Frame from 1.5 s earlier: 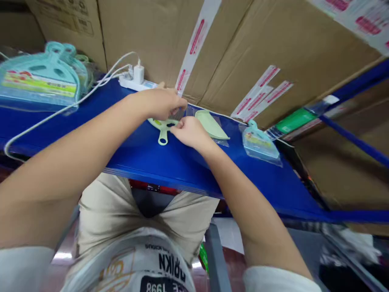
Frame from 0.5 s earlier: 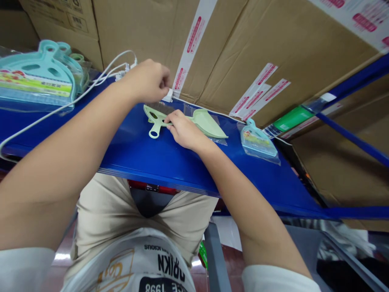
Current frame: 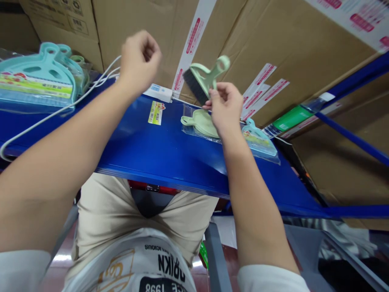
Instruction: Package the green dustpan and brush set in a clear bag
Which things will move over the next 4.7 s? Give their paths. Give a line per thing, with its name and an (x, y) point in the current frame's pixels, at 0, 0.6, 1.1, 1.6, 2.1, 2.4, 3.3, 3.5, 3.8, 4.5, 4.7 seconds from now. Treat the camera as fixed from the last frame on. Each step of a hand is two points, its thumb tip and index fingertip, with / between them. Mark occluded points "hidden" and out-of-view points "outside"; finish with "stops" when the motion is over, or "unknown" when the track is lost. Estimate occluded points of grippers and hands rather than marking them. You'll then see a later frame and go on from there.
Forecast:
green hand brush with grey bristles: (201, 81) (268, 59) (227, 70) (215, 76) (214, 76) (217, 78) (218, 77) (217, 78) (209, 77) (206, 76) (206, 79)
green dustpan: (204, 124) (207, 124) (211, 73) (217, 60) (218, 67) (221, 70) (222, 72) (220, 72) (211, 74) (209, 72) (210, 75)
left hand: (168, 55)/(156, 62) (189, 125)/(190, 124) (186, 99)/(191, 87) (184, 94)/(192, 76) (188, 97)/(195, 82) (190, 98)/(195, 86) (198, 103)/(199, 90) (196, 94)/(196, 93) (196, 103)/(190, 108) (194, 101)/(188, 110) (193, 102)/(185, 109)
right hand: (206, 89)/(204, 91) (234, 82)/(226, 81) (206, 98)/(201, 94) (195, 101)/(192, 100) (197, 103)/(192, 99) (197, 106)/(194, 99) (198, 105)/(196, 99) (200, 107)/(196, 101) (196, 108)/(191, 104) (192, 109)/(187, 94) (190, 109)/(185, 94)

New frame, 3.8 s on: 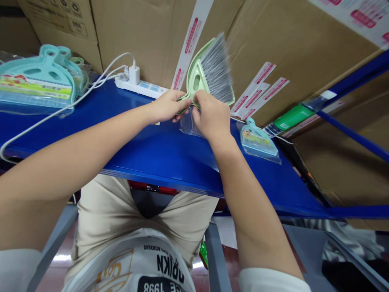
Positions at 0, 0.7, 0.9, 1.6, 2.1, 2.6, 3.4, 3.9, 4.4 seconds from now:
green hand brush with grey bristles: (207, 76) (204, 76) (203, 79) (209, 78) (209, 77) (211, 73) (204, 80) (195, 69) (203, 70)
green dustpan: (207, 73) (204, 71) (205, 74) (210, 76) (209, 75) (200, 76) (205, 77) (196, 66) (203, 65)
left hand: (194, 102)/(188, 108) (192, 101)/(186, 110) (191, 102)/(183, 109) (192, 103)/(186, 111) (197, 90)/(189, 111) (188, 91)/(188, 108) (192, 104)/(188, 111) (186, 105)/(191, 101) (191, 117)/(200, 100)
right hand: (194, 108)/(190, 104) (190, 109)/(185, 94) (188, 109)/(183, 94) (195, 104)/(189, 96) (191, 101)/(188, 98) (193, 99)/(190, 95) (190, 103)/(186, 95) (193, 97)/(192, 99) unknown

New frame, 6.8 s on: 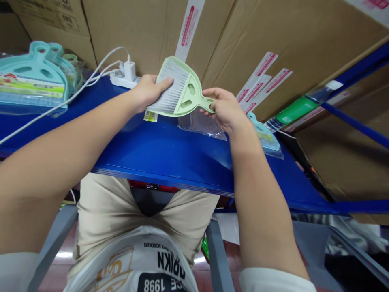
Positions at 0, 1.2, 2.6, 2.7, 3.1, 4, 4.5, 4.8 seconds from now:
green hand brush with grey bristles: (180, 92) (177, 84) (166, 83) (168, 82) (176, 77) (181, 80) stops
green dustpan: (177, 88) (174, 82) (164, 81) (165, 80) (172, 74) (178, 77) stops
clear plastic bag: (201, 124) (201, 124) (196, 112) (196, 110) (210, 82) (212, 74) (210, 74) (202, 81)
left hand: (169, 83)/(174, 88) (165, 77)/(171, 80) (155, 76)/(160, 77) (156, 75)/(161, 77) (161, 68)/(167, 74) (170, 68)/(173, 72) (166, 67)/(169, 70) (167, 70)/(168, 74)
right hand: (201, 106)/(198, 97) (203, 105)/(199, 104) (200, 111)/(198, 113) (201, 108)/(198, 110) (198, 99)/(195, 102) (191, 93)/(191, 100) (181, 99)/(182, 105) (199, 89)/(199, 98)

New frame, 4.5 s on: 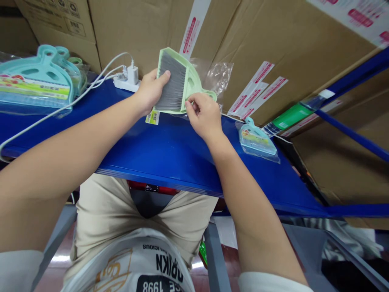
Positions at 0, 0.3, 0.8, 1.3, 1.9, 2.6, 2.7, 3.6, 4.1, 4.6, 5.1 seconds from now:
green hand brush with grey bristles: (182, 85) (181, 87) (181, 88) (181, 89) (183, 95) (194, 99) (197, 96) (201, 101) (205, 96) (204, 107) (202, 119)
green dustpan: (179, 82) (178, 84) (178, 85) (178, 87) (180, 92) (192, 99) (194, 95) (198, 100) (202, 95) (202, 106) (200, 119)
clear plastic bag: (210, 82) (203, 88) (200, 94) (195, 96) (190, 99) (187, 99) (188, 96) (193, 101) (197, 97) (198, 108) (195, 120)
left hand: (169, 73)/(171, 76) (169, 75)/(170, 79) (171, 73)/(171, 80) (172, 75)/(170, 81) (168, 80)/(162, 82) (168, 91)/(165, 87) (168, 91)/(165, 88) (171, 91)/(169, 99) (173, 79)/(168, 90) (161, 90)/(160, 93) (158, 118)/(151, 106)
right hand: (182, 103)/(183, 109) (200, 94)/(199, 103) (211, 94)/(211, 98) (212, 95)/(212, 101) (208, 98)/(209, 104) (215, 98)/(218, 102) (216, 97)/(220, 102) (228, 102)/(224, 99) (229, 99)/(225, 98) (230, 106)/(227, 103) (226, 110)/(220, 107)

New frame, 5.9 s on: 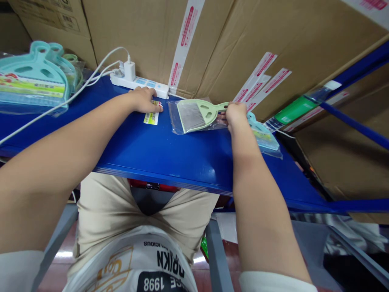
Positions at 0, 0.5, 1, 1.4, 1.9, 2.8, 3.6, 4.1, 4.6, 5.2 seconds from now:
green hand brush with grey bristles: (199, 114) (199, 114) (197, 116) (197, 117) (195, 121) stops
green dustpan: (196, 114) (196, 114) (194, 116) (194, 117) (194, 123) stops
clear plastic bag: (193, 116) (192, 116) (191, 117) (191, 118) (187, 123) stops
yellow-green paper label: (152, 114) (153, 118) (153, 118) (152, 118) (150, 114) (165, 111) (171, 109) (172, 109) (172, 112) (173, 108)
left hand: (164, 114)/(157, 98) (162, 114)/(158, 104) (159, 115)/(156, 109) (158, 115)/(156, 110) (159, 116)/(161, 110) (181, 111)/(181, 99) (185, 109)/(184, 103) (186, 112)/(186, 107) (188, 110)/(186, 107) (191, 106)/(187, 103)
right hand: (226, 106)/(222, 104) (226, 106)/(220, 105) (219, 115)/(216, 108) (218, 116)/(214, 113) (206, 101)/(203, 98) (176, 102)/(182, 101) (179, 93)/(184, 98) (177, 92)/(182, 99) (176, 93)/(182, 100) (182, 95)/(186, 95)

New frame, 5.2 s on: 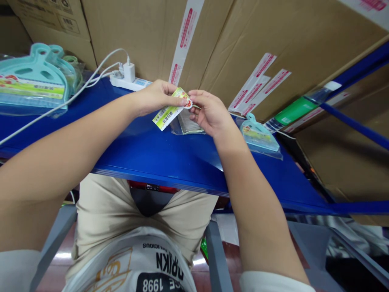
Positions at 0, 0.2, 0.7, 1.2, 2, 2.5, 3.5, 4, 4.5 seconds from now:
yellow-green paper label: (171, 109) (174, 107) (180, 113) (173, 111) (186, 107) (180, 108) (181, 106) (189, 103) (187, 106)
left hand: (190, 107)/(186, 104) (189, 104)/(187, 102) (189, 92)/(186, 84) (187, 99)/(185, 90) (191, 93)/(187, 75) (195, 100)/(186, 89) (193, 107)/(190, 92) (197, 108)/(192, 95) unknown
right hand: (181, 96)/(185, 96) (185, 96)/(188, 95) (185, 91)/(189, 96) (183, 92)/(186, 91) (192, 85)/(194, 89) (182, 90)/(188, 89) (190, 87)/(189, 93) (193, 87)/(193, 94) (197, 90)/(194, 93)

